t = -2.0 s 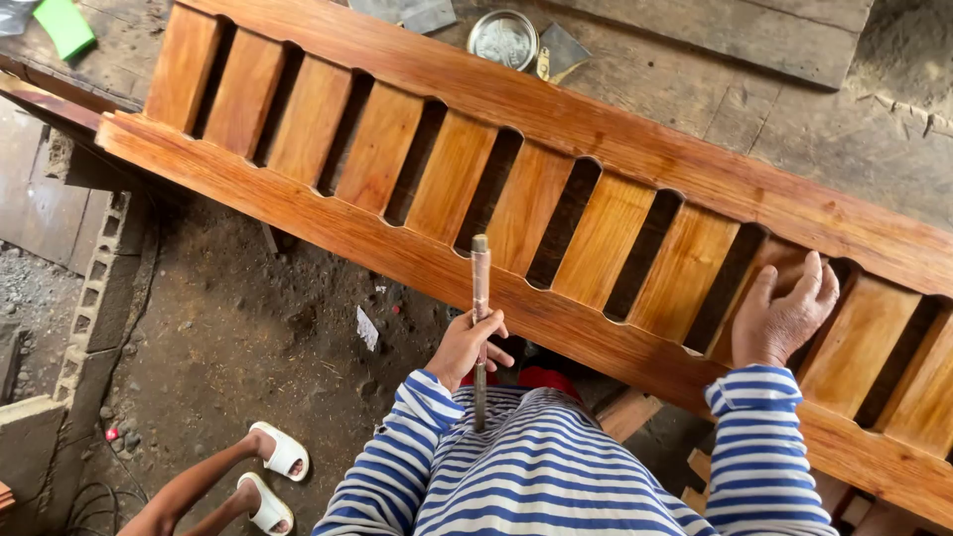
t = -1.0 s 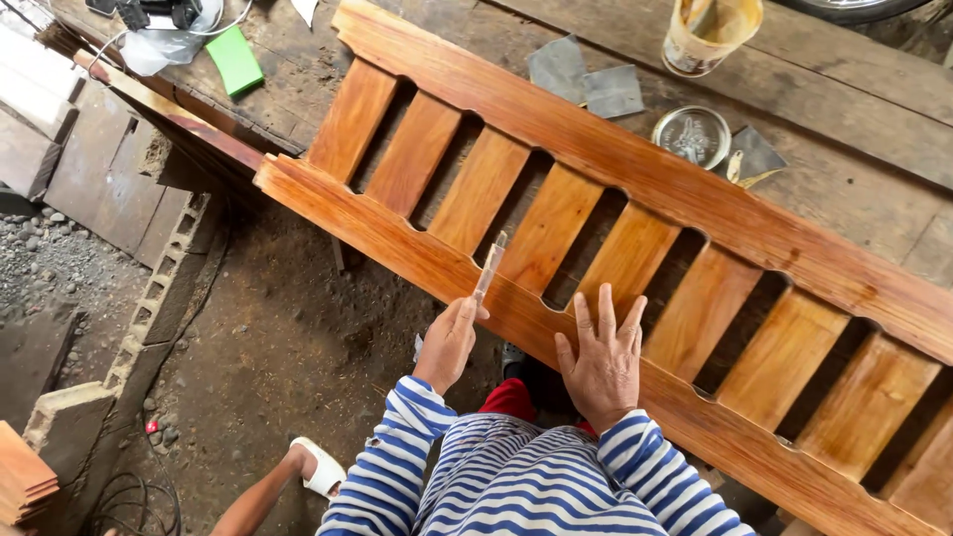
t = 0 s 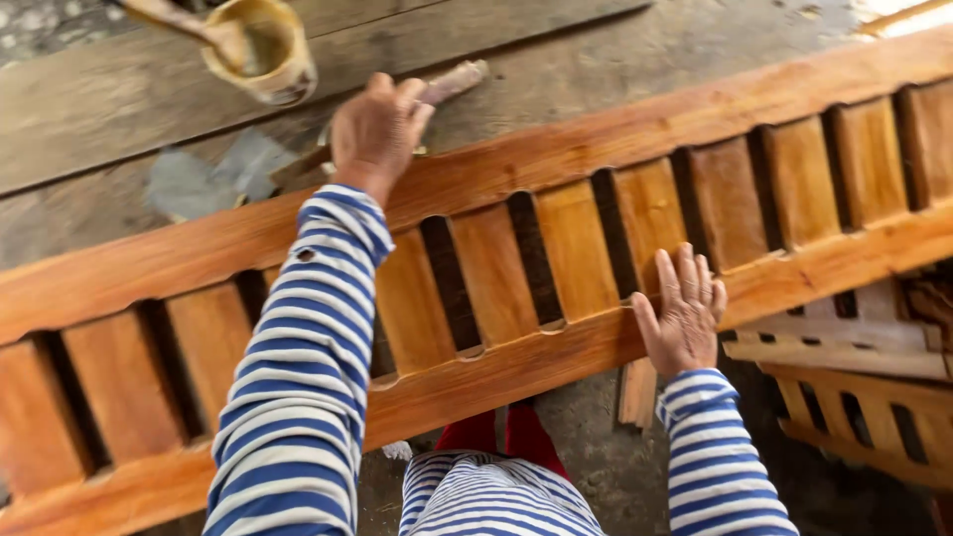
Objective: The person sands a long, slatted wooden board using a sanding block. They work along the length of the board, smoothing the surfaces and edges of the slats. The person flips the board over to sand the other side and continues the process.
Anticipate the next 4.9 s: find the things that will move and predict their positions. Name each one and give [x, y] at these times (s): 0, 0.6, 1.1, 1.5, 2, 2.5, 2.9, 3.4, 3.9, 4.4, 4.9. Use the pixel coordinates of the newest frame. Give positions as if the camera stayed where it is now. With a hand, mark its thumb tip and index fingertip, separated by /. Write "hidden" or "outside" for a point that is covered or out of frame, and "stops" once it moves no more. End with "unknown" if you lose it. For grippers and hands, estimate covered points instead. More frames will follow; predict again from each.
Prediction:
long slatted wooden board: [576, 253] [576, 253] [576, 253] [576, 253] [576, 253] [578, 248] [586, 255] [608, 294] [641, 311] [657, 321] [659, 334]
left hand: [427, 106]/[419, 93] [466, 120]/[436, 68] [592, 371]/[585, 322] [593, 352]/[575, 301] [587, 349]/[573, 301] [539, 408]/[550, 352] [481, 402]/[511, 341] [502, 439]/[523, 376] [539, 475]/[565, 401] [554, 498]/[583, 417] [550, 503]/[585, 429]
right hand: [636, 298]/[661, 254] [643, 288]/[664, 248] [627, 274]/[661, 229] [763, 291]/[790, 244] [763, 315]/[782, 256] [710, 328]/[695, 272] [731, 324]/[704, 282] [756, 374]/[741, 314] [817, 376]/[780, 318] [850, 382]/[802, 317] [837, 414]/[800, 339]

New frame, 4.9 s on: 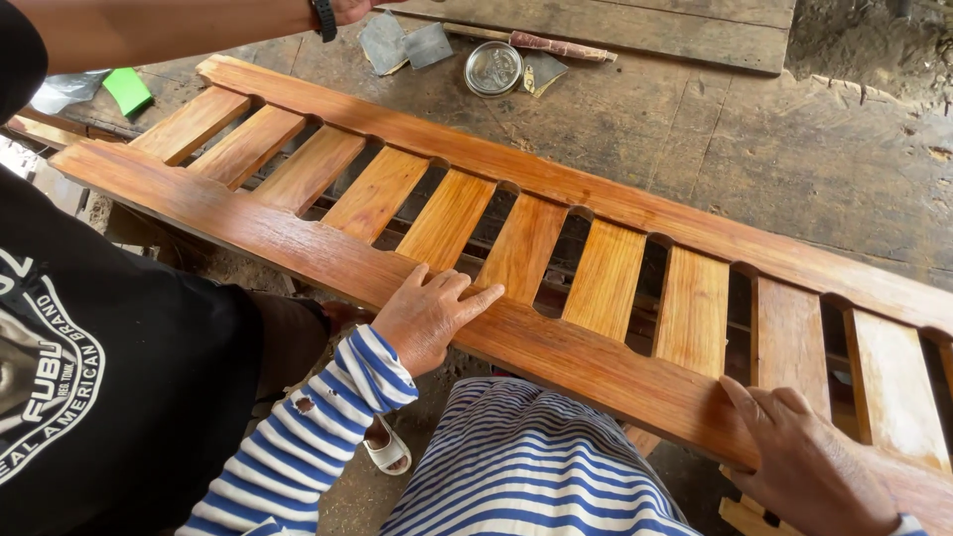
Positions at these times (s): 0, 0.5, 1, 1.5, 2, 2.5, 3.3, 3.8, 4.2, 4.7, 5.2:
long slatted wooden board: [603, 280] [610, 294] [634, 288] [653, 263] [678, 182] [658, 167] [571, 178] [567, 156] [569, 179] [562, 224] [554, 221]
left hand: [444, 325]/[500, 287] [457, 331]/[503, 295] [475, 348]/[531, 300] [479, 290]/[548, 246] [544, 159]/[494, 118] [574, 138]/[493, 87] [319, 124]/[318, 89] [459, 142]/[461, 125] [459, 142]/[467, 143] [471, 174]/[464, 196] [480, 159]/[463, 193]
right hand: [723, 473]/[726, 379] [767, 476]/[741, 401] [821, 488]/[813, 377] [910, 407]/[864, 317] unknown

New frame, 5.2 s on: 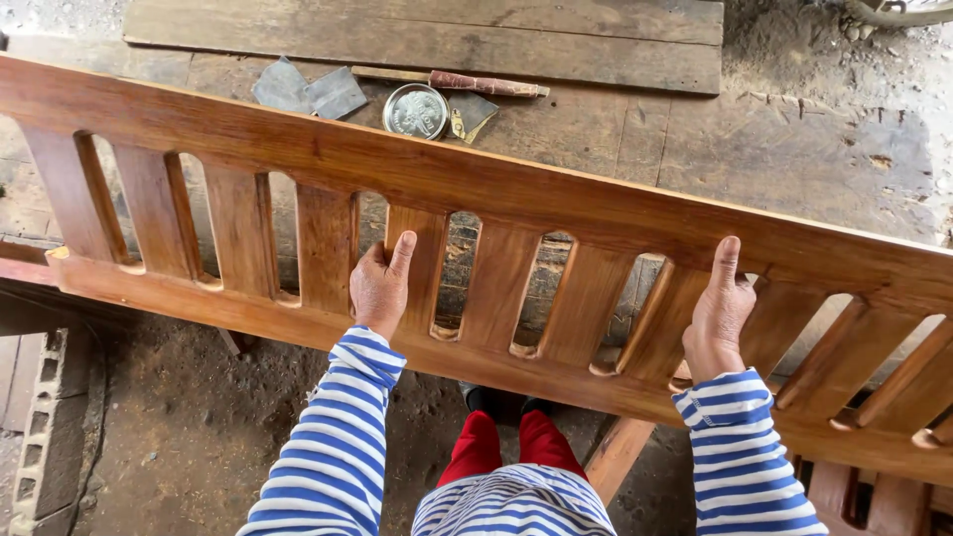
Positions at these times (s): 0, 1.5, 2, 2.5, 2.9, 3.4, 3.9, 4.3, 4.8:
long slatted wooden board: [502, 283] [579, 296] [554, 296] [555, 301] [560, 300] [559, 300] [557, 302] [549, 304] [623, 315]
left hand: [409, 234]/[397, 266] [441, 363]/[468, 378] [419, 369]/[444, 368] [558, 427]/[557, 426] [582, 393]/[581, 390] [586, 395]/[581, 401] [575, 399]/[589, 415] [576, 410]/[585, 420] [557, 442]/[552, 433]
right hand: [729, 244]/[715, 268] [721, 236]/[713, 255] [669, 238]/[676, 282] [666, 241]/[682, 286] [672, 245]/[686, 287] [669, 244]/[680, 284] [671, 250]/[676, 282] [759, 394]/[772, 369] [843, 481]/[823, 481]

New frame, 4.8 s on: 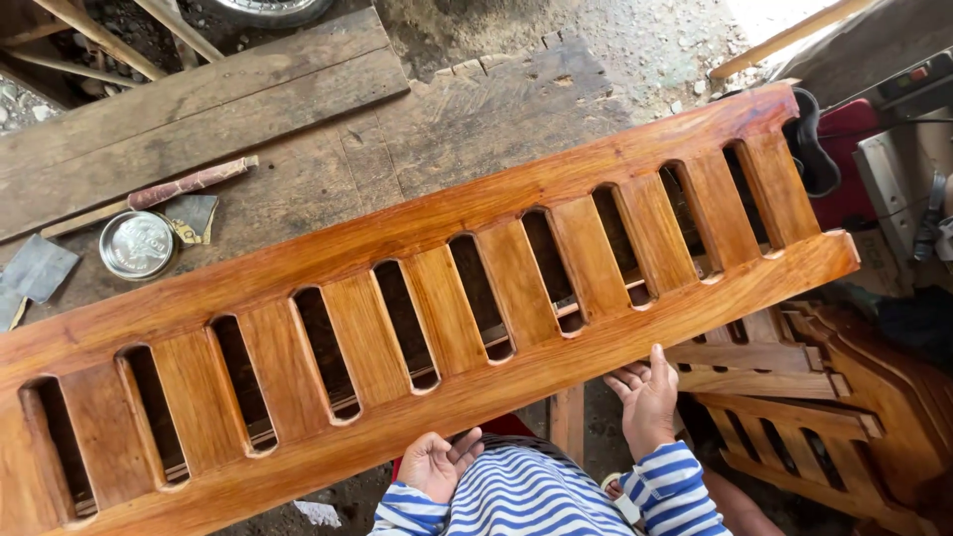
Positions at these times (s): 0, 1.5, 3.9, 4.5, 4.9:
long slatted wooden board: [444, 308] [364, 297] stops
small square gray sandpaper block: [39, 270] [39, 270] [39, 270] [70, 246] outside
left hand: [450, 447]/[442, 442] [180, 516]/[224, 492] [208, 340]/[207, 260] [78, 251]/[10, 226] outside
right hand: [658, 346]/[653, 351] [479, 347]/[464, 355] [233, 225]/[274, 190] [263, 221]/[292, 189] [260, 222]/[292, 191]

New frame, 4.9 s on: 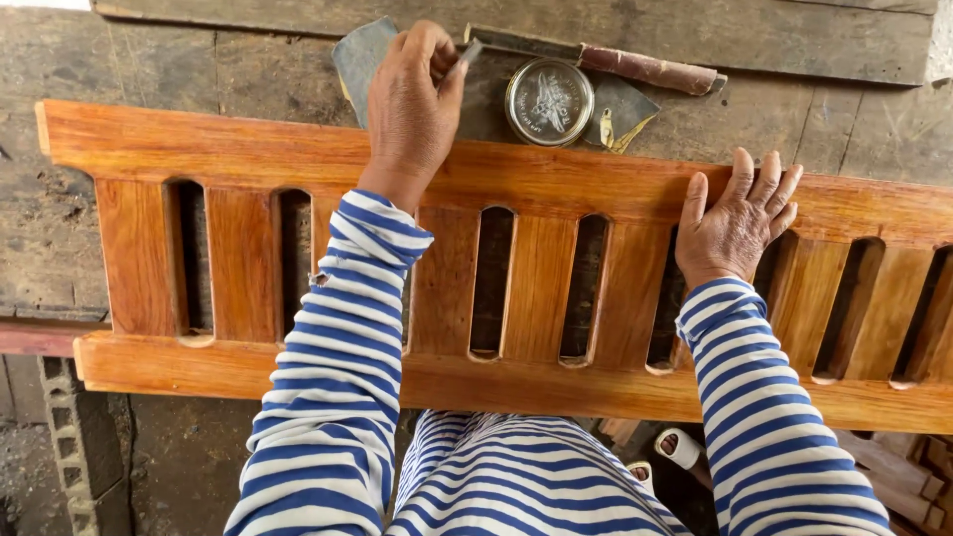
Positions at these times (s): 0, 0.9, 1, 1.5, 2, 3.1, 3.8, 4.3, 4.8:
small square gray sandpaper block: [459, 63] [531, 353] [533, 356] [554, 241] [547, 311] [567, 341] [544, 298] [548, 233] [534, 352]
left hand: [459, 66]/[447, 66] [558, 305]/[534, 326] [558, 307]/[539, 327] [553, 189]/[563, 195] [566, 262]/[560, 276] [589, 271]/[587, 283] [561, 254]/[561, 260] [563, 181]/[571, 190] [558, 315]/[549, 329]
right hand: [700, 176]/[741, 154] [702, 201]/[756, 165] [700, 242]/[733, 198] [683, 290]/[730, 241] [684, 285]/[729, 234] [691, 283]/[733, 235] stops

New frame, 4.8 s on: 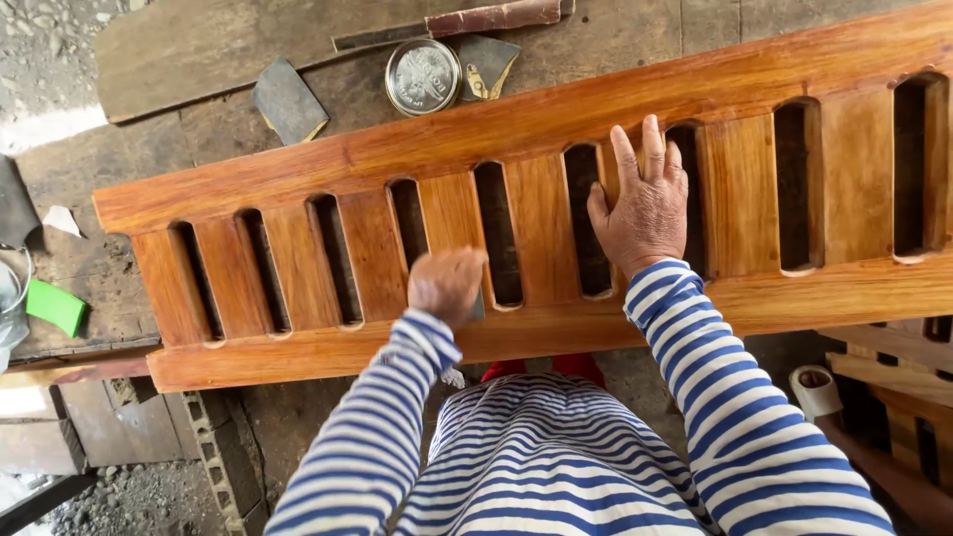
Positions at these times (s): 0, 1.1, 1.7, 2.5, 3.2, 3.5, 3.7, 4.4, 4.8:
small square gray sandpaper block: [466, 298] [474, 214] [476, 195] [443, 183] [444, 199] [441, 169] [454, 258] [464, 318] [461, 312]
left hand: [477, 258]/[475, 273] [460, 163]/[469, 171] [461, 147]/[477, 152] [425, 134]/[431, 136] [430, 151]/[438, 157] [427, 116]/[432, 118] [447, 206]/[460, 202] [329, 284]/[328, 280] [343, 304]/[324, 290]
right hand: [597, 192]/[616, 131] [596, 189]/[617, 129] [594, 182]/[615, 126] [596, 186]/[616, 127] [597, 187]/[616, 129] [600, 194]/[621, 150] [502, 270]/[512, 242] [466, 319]/[454, 305] [444, 297]/[459, 296]

